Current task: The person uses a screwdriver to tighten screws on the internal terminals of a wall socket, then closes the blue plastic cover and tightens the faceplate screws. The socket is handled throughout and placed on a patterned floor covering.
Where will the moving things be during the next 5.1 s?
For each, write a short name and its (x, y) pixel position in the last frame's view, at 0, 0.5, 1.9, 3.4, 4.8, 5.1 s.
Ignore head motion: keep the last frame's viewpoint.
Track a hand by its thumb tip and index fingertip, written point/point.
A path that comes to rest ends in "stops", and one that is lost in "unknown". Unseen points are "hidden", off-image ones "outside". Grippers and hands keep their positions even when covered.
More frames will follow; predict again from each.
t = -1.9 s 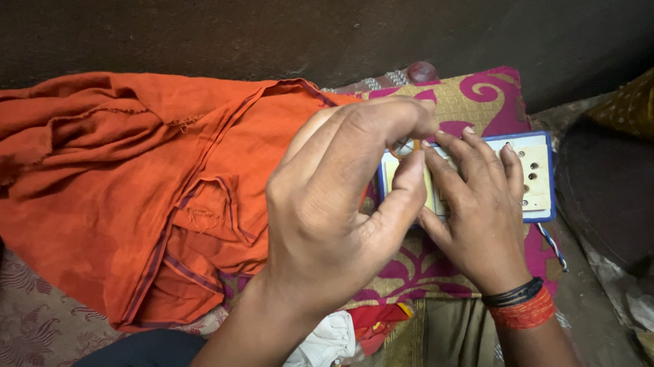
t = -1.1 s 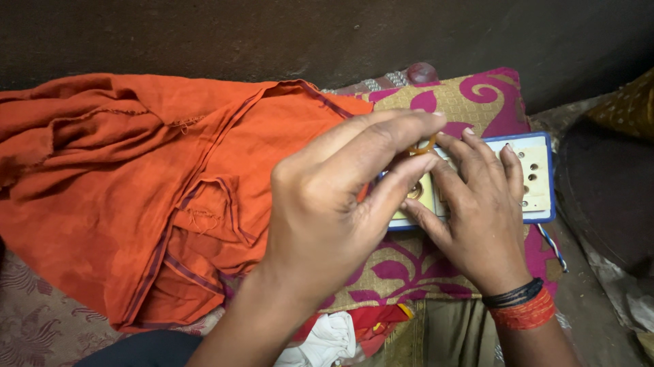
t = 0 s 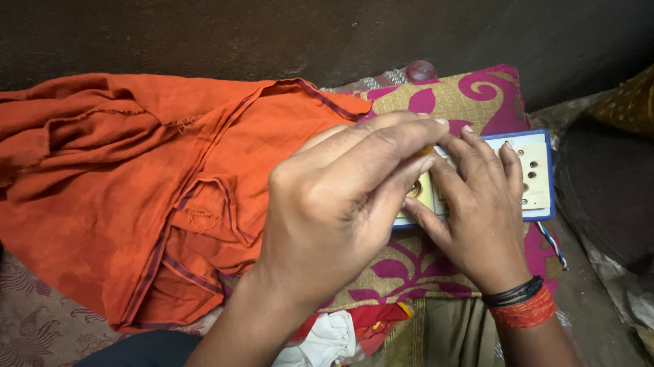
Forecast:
yellow tester screwdriver: (425, 151) hidden (420, 155) hidden (388, 136) (392, 137)
left hand: (421, 159)/(424, 135) (415, 156)/(423, 129) (427, 165)/(423, 125) (418, 148)/(415, 123) (421, 148)/(401, 111) (421, 149)/(405, 113)

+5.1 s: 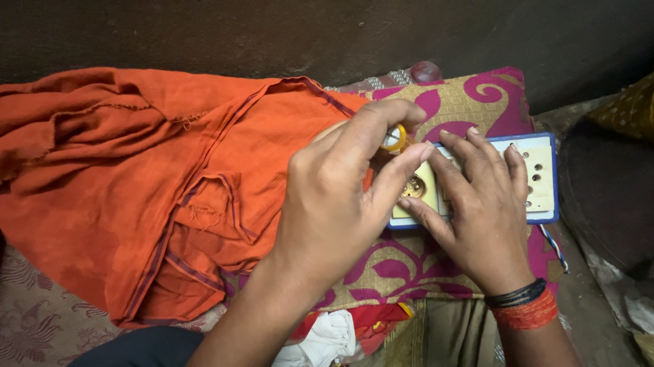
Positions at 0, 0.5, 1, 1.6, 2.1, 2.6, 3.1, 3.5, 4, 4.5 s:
yellow tester screwdriver: (395, 141) (403, 146) (409, 154) (411, 160) (413, 161) (407, 152) (400, 143) (400, 143) (415, 149) hidden
left hand: (423, 152)/(407, 119) (419, 154)/(417, 124) (419, 163)/(419, 140) (420, 168)/(432, 143) (420, 168)/(429, 146) (429, 156)/(424, 116) (416, 155)/(417, 116) (412, 154)/(412, 112) (435, 169)/(424, 114) (427, 163)/(419, 140)

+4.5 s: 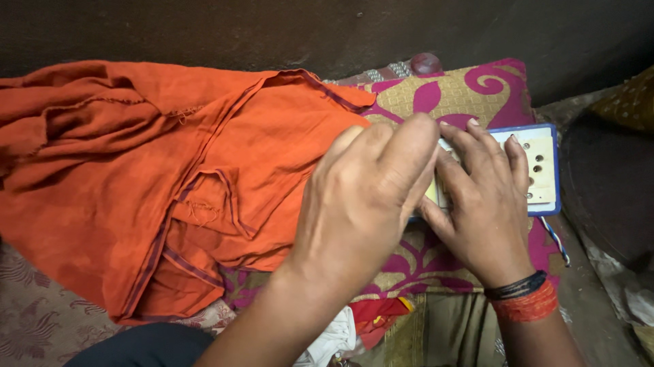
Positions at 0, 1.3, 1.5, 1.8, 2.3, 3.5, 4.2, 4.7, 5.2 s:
blue and white switchboard: (472, 173) (469, 181) (476, 186) (453, 192) (453, 192) (453, 192) (453, 192) (437, 155) (422, 132)
yellow tester screwdriver: hidden (283, 141) (274, 142) (274, 111) (275, 115) (285, 119) (278, 124) (283, 120) (288, 119)
left hand: (431, 159)/(422, 135) (300, 95)/(264, 111) (286, 107)/(251, 97) (296, 105)/(258, 93) (300, 115)/(258, 100) (308, 121)/(268, 107) (300, 124)/(266, 111) (308, 120)/(270, 114) (312, 117)/(277, 111)
right hand: (418, 194)/(434, 146) (406, 196)/(430, 140) (407, 201)/(431, 145) (351, 234)/(356, 197) (343, 237)/(326, 205) (349, 218)/(348, 200) (532, 152)/(532, 140) (507, 128)/(516, 120) (483, 123)/(495, 114)

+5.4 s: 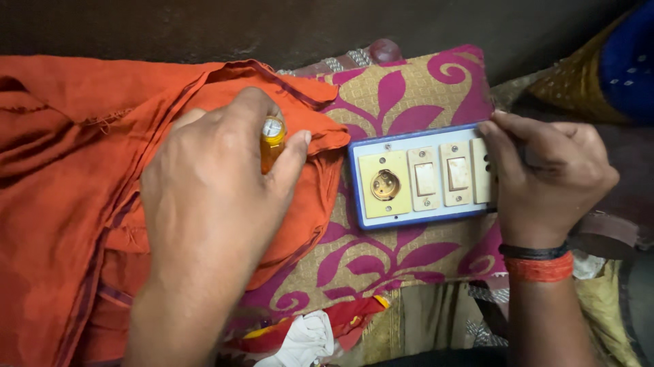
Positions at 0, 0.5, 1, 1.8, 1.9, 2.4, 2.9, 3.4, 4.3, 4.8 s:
blue and white switchboard: (441, 174) (438, 173) (442, 176) (448, 184) (439, 186) (418, 187) (415, 216) (416, 212) stops
yellow tester screwdriver: (271, 143) (271, 142) (265, 148) (397, 157) (416, 169) (404, 170) (391, 160) (404, 174) (413, 178) (410, 180)
small metal screw: (475, 143) (475, 143) (475, 143) (475, 143) (475, 143) (475, 143) (475, 143) (475, 143) (441, 158) (438, 159)
left hand: (302, 140)/(256, 133) (302, 138)/(256, 134) (298, 142)/(256, 136) (414, 163)/(384, 134) (434, 180)/(406, 145) (418, 183)/(396, 159) (416, 168)/(390, 148) (433, 176)/(404, 162) (441, 185)/(415, 162) (440, 184)/(413, 163)
right hand: (489, 126)/(501, 119) (486, 147)/(485, 128) (489, 157)/(494, 130) (429, 231)/(503, 108) (425, 239)/(496, 114) (447, 234)/(469, 130) (472, 248)/(451, 142) (464, 244)/(448, 134) stops

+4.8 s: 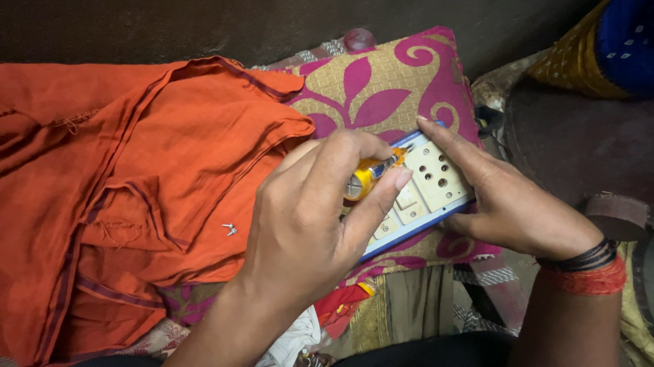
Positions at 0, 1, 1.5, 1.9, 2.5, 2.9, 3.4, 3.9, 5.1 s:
yellow tester screwdriver: (375, 171) (368, 176) (366, 172) (365, 167) (369, 166) (375, 168) (399, 179) (427, 206) (405, 156)
left hand: (403, 174)/(377, 156) (392, 175)/(366, 164) (399, 171)/(370, 160) (391, 177)/(376, 155) (394, 176)/(380, 150) (398, 179)/(383, 153) (414, 191)/(401, 144) (418, 198)/(438, 146) (424, 173)/(404, 128)
right hand: (442, 225)/(422, 119) (420, 172)/(424, 151) (424, 164)/(421, 157) (424, 161)/(425, 132) (422, 161)/(420, 129) (424, 159)/(421, 127) (429, 156)/(417, 140) (427, 152)/(415, 134) (432, 198)/(438, 156)

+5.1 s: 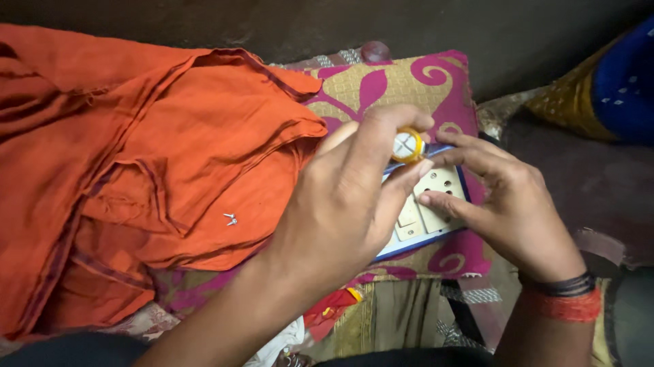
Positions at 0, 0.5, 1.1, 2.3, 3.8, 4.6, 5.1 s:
blue and white switchboard: (390, 209) (394, 205) (392, 203) (388, 211) (388, 205) (389, 207) (401, 199)
yellow tester screwdriver: (410, 148) (411, 146) (416, 157) (399, 142) hidden (437, 181) (452, 165)
left hand: (425, 166)/(412, 121) (420, 165)/(412, 126) (427, 180)/(423, 137) (409, 166)/(408, 107) (422, 198)/(435, 152) (451, 211)/(509, 168) (472, 200)/(507, 148)
right hand: (427, 200)/(434, 160) (427, 196)/(430, 158) (430, 193)/(434, 154) (425, 196)/(423, 155) (427, 192)/(430, 156) (429, 182)/(437, 140) (449, 191)/(451, 139)

